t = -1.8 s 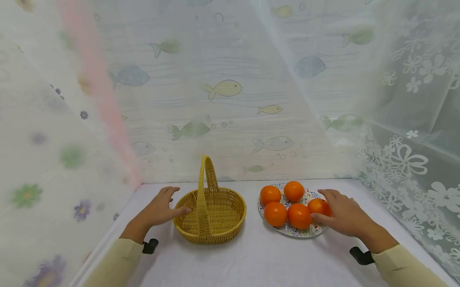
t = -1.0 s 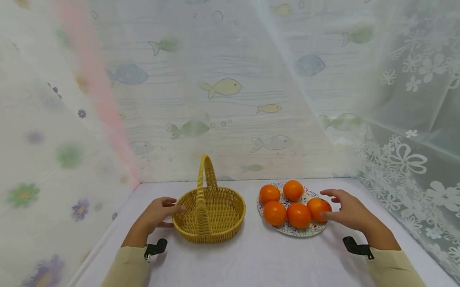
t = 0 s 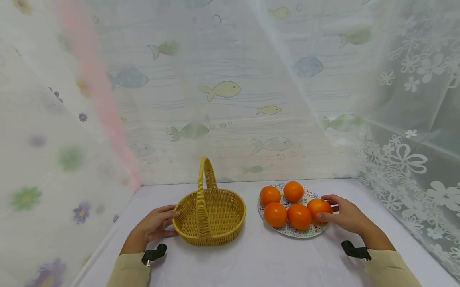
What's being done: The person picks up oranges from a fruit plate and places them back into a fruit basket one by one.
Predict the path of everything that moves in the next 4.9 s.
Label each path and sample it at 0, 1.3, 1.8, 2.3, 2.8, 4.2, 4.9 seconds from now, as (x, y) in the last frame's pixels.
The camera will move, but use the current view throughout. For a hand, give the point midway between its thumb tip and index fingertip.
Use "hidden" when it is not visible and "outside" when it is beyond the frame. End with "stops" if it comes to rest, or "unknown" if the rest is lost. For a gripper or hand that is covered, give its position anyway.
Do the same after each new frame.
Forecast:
orange: (319, 210) (314, 189) (298, 186) (273, 186) (250, 197) (226, 219) (224, 222)
right hand: (316, 206) (310, 187) (294, 183) (270, 185) (247, 196) (224, 217) (223, 219)

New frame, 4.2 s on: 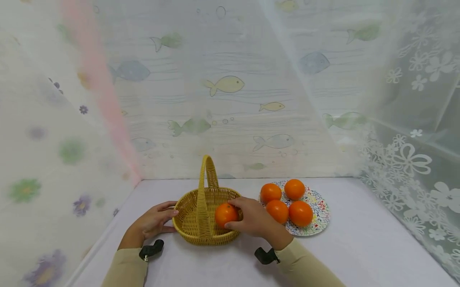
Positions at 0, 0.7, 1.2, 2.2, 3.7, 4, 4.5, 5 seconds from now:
right hand: (224, 214) (223, 215) (223, 215) (239, 208) (268, 207) (268, 208) (269, 210) (268, 205)

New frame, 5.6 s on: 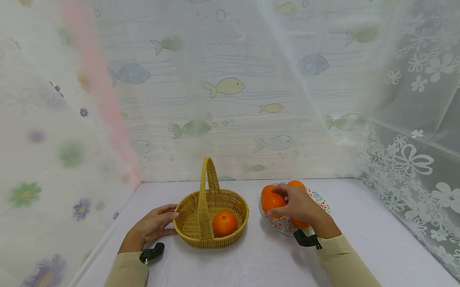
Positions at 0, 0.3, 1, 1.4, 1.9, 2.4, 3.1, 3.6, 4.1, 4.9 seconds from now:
orange: (274, 205) (271, 204) (261, 205) (256, 206) (248, 207) (240, 211) (234, 215) (227, 222) (213, 222) (213, 222)
right hand: (267, 203) (265, 202) (257, 204) (252, 205) (247, 206) (239, 209) (234, 213) (235, 219) (236, 220) (243, 212)

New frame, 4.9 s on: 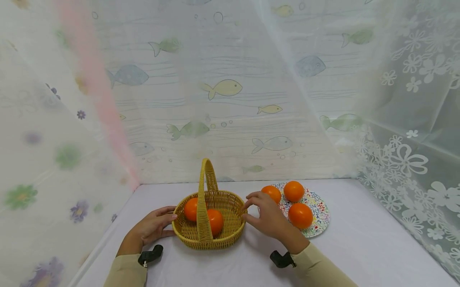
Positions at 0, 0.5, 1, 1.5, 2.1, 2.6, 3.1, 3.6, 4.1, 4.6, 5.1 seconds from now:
orange: (270, 196) (270, 196) (270, 196) (269, 197) (268, 197) (267, 200) (267, 203) (265, 202) (264, 198) (263, 196) (258, 194)
right hand: (242, 213) (253, 201) (257, 198) (259, 199) (260, 200) (261, 202) (262, 203) (262, 200) (260, 196) (258, 191) (254, 191)

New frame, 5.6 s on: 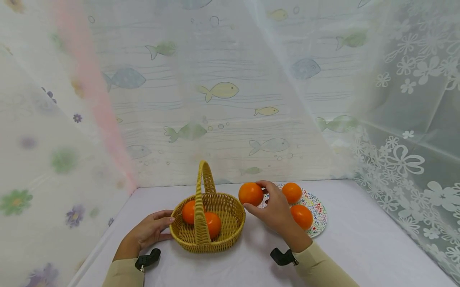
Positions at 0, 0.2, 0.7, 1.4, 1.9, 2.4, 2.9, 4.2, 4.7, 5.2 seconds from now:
orange: (251, 195) (249, 195) (243, 199) (237, 208) (231, 215) (230, 218) (228, 220) stops
right hand: (248, 193) (247, 193) (242, 199) (233, 207) (230, 214) (229, 218) (229, 220) (232, 219) (237, 216) (265, 207)

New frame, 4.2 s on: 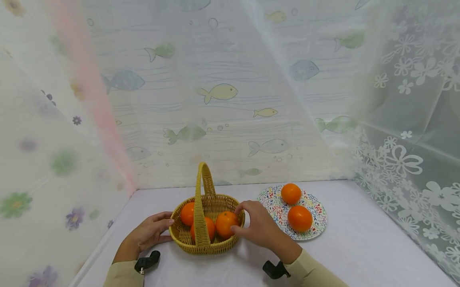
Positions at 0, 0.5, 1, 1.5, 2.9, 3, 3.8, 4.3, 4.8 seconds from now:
orange: (300, 218) (300, 218) (300, 218) (300, 218) (299, 219) (299, 219) (296, 215) (288, 207) (279, 200)
right hand: (231, 220) (237, 217) (265, 208) (289, 205) (296, 218) (295, 218) (292, 213) (284, 205) (275, 198)

